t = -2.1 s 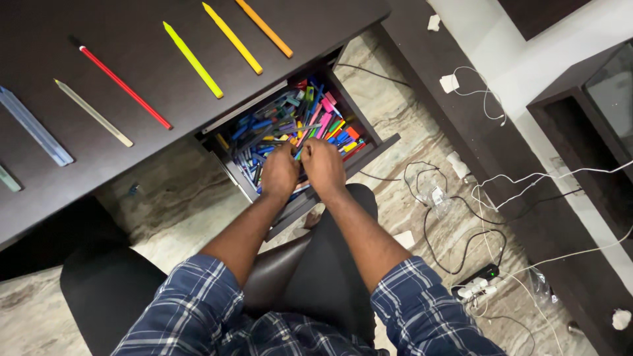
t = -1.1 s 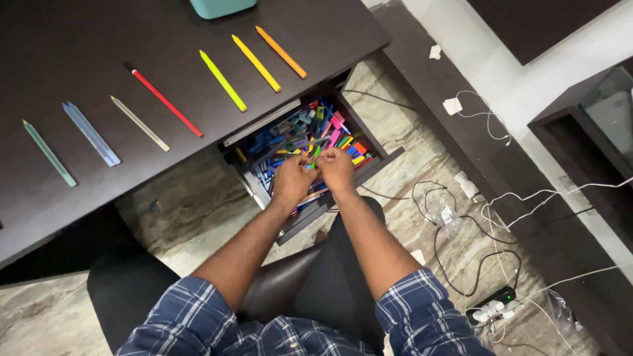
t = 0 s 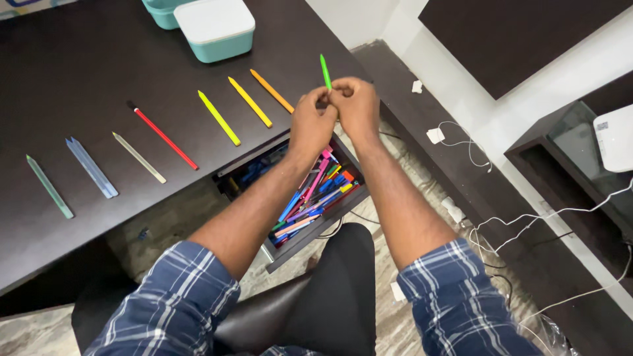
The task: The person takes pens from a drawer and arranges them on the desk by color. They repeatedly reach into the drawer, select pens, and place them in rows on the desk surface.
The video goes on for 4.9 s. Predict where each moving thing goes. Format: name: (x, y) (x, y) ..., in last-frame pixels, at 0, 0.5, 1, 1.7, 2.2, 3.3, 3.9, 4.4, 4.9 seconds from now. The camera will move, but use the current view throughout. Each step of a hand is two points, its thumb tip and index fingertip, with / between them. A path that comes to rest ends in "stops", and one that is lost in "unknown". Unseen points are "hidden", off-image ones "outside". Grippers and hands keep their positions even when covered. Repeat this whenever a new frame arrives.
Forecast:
green pen: (327, 79) (312, 75) (308, 76) stops
pink capped pen: (318, 178) (318, 178) (318, 178) (318, 178) (318, 178) (318, 178) (314, 173) (310, 180) (313, 166)
left hand: (331, 104)/(329, 87) (319, 91)/(317, 73) (318, 94)/(311, 78) (321, 122)/(318, 101) (292, 174)/(292, 167) (305, 195)/(306, 191) (300, 196)/(301, 191) (304, 197)/(303, 193) (312, 181)/(311, 173)
right hand: (330, 91)/(330, 86) (314, 81)/(316, 77) (313, 80)/(314, 74) (328, 83)/(331, 79) (328, 147)/(326, 148) (311, 183)/(314, 183) (309, 186)/(311, 185) (308, 187)/(309, 189) (317, 167)/(315, 171)

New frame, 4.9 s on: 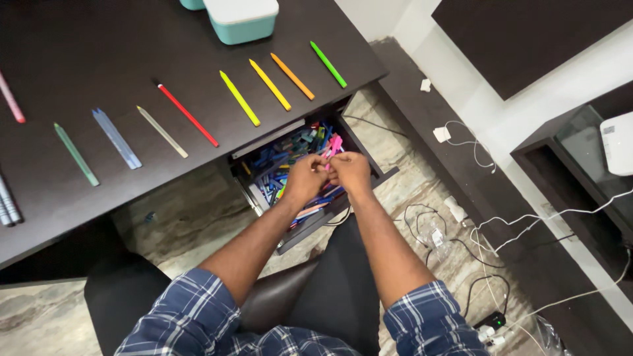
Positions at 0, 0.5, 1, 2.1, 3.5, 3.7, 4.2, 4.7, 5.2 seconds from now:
pink capped pen: (331, 155) (310, 101) (175, 34) (123, 40) (169, 56) stops
left hand: (326, 172)/(325, 165) (308, 130)/(306, 121) (180, 58)/(178, 49) (123, 50)/(125, 41) (273, 82)/(271, 77) (305, 115)/(304, 107) (307, 172)/(307, 167) (295, 200)/(295, 191) (300, 209)/(295, 201)
right hand: (332, 159)/(329, 163) (309, 109)/(311, 108) (185, 53)/(182, 39) (132, 51)/(133, 41) (282, 74)/(281, 74) (313, 102)/(311, 103) (316, 164)/(312, 164) (313, 182)/(312, 181) (315, 182)/(313, 180)

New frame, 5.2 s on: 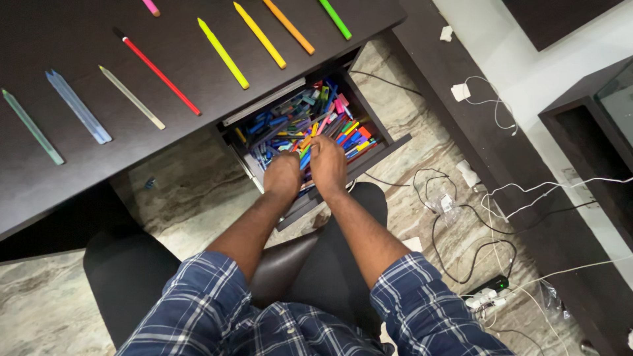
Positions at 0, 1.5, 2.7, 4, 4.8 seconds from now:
green pen: hidden (320, 124) (337, 26) (333, 4) (328, 7)
light blue pen: hidden (326, 120) (343, 18) outside (336, 1)
left hand: (300, 172)/(296, 163) (318, 138)/(322, 133) (339, 26)/(338, 27) outside (332, 1)/outside
right hand: (315, 142)/(314, 140) (325, 122)/(324, 119) (344, 14)/(342, 9) outside outside

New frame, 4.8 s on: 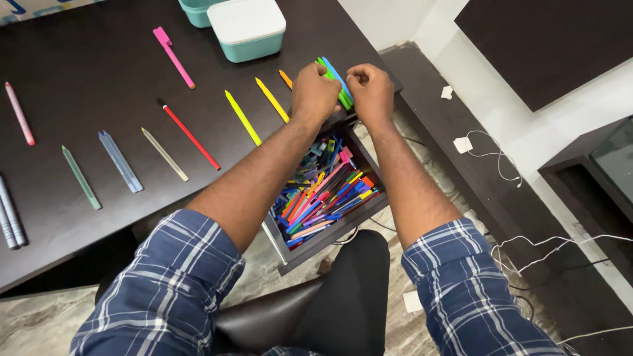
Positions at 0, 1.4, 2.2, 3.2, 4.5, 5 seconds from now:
green pen: (332, 85) (317, 81) (320, 84) (337, 87) stops
light blue pen: (338, 80) (352, 67) (343, 70) (341, 67) (362, 59) (352, 87)
left hand: (336, 83)/(325, 69) (349, 99)/(333, 86) (342, 109)/(338, 109) (348, 121)/(339, 105) (352, 120)/(344, 104) (355, 158)/(353, 144)
right hand: (349, 76)/(351, 71) (360, 80)/(365, 76) (329, 95)/(337, 88) (354, 72)/(356, 71) (364, 78)/(368, 68) (370, 126)/(371, 122)

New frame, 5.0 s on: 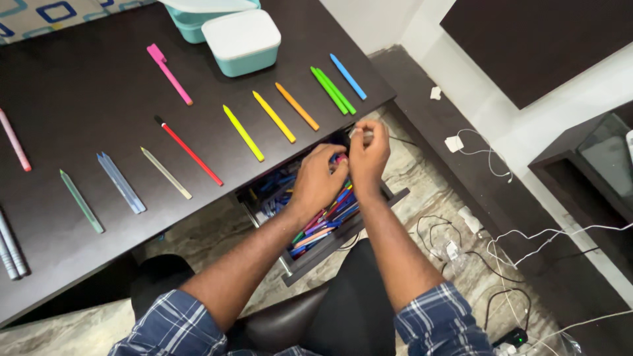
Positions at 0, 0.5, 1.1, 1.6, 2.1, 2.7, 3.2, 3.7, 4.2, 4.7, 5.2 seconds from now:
blue pen: hidden hidden hidden hidden hidden (312, 212) (333, 180) (354, 116) (354, 70) (343, 71) (340, 72)
left hand: (345, 161)/(343, 148) (305, 192)/(305, 186) (303, 225)/(302, 217) (302, 228)/(301, 225) (299, 226)/(298, 223) (309, 222)/(307, 211) (333, 186)/(330, 177) (358, 122)/(357, 117) (346, 85)/(332, 70) (339, 82)/(325, 67) (340, 79)/(325, 70)
right hand: (359, 129)/(360, 124) (341, 187)/(340, 183) (331, 199)/(330, 196) (330, 198)/(330, 196) (328, 201)/(329, 199) (326, 202)/(327, 199) (338, 185)/(335, 182) (361, 135)/(360, 126) (364, 79)/(367, 75) (349, 73)/(352, 70) (346, 79)/(350, 72)

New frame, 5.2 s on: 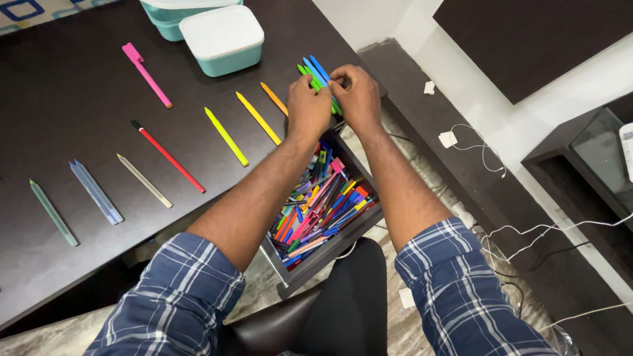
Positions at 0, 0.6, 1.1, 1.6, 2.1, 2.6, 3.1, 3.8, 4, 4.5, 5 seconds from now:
black pen with blue tip: hidden hidden hidden hidden hidden (317, 215) (315, 205) (306, 176) (277, 163) (167, 151) (108, 152)
left hand: (325, 85)/(310, 76) (326, 94)/(315, 76) (331, 160)/(331, 155) (309, 207)/(308, 202) (317, 223)/(311, 212) (309, 217)/(310, 213) (304, 200)/(303, 200) (298, 186)/(296, 176) (272, 178)/(267, 167) (167, 170)/(155, 154) (111, 167)/(101, 153)
right hand: (331, 84)/(335, 78) (353, 87)/(354, 85) (353, 153)/(352, 153) (334, 194)/(332, 192) (326, 203)/(326, 199) (325, 208)/(326, 203) (320, 211)/(321, 201) (306, 188)/(307, 175) (280, 176)/(281, 162) (182, 164)/(179, 146) (131, 158)/(128, 146)

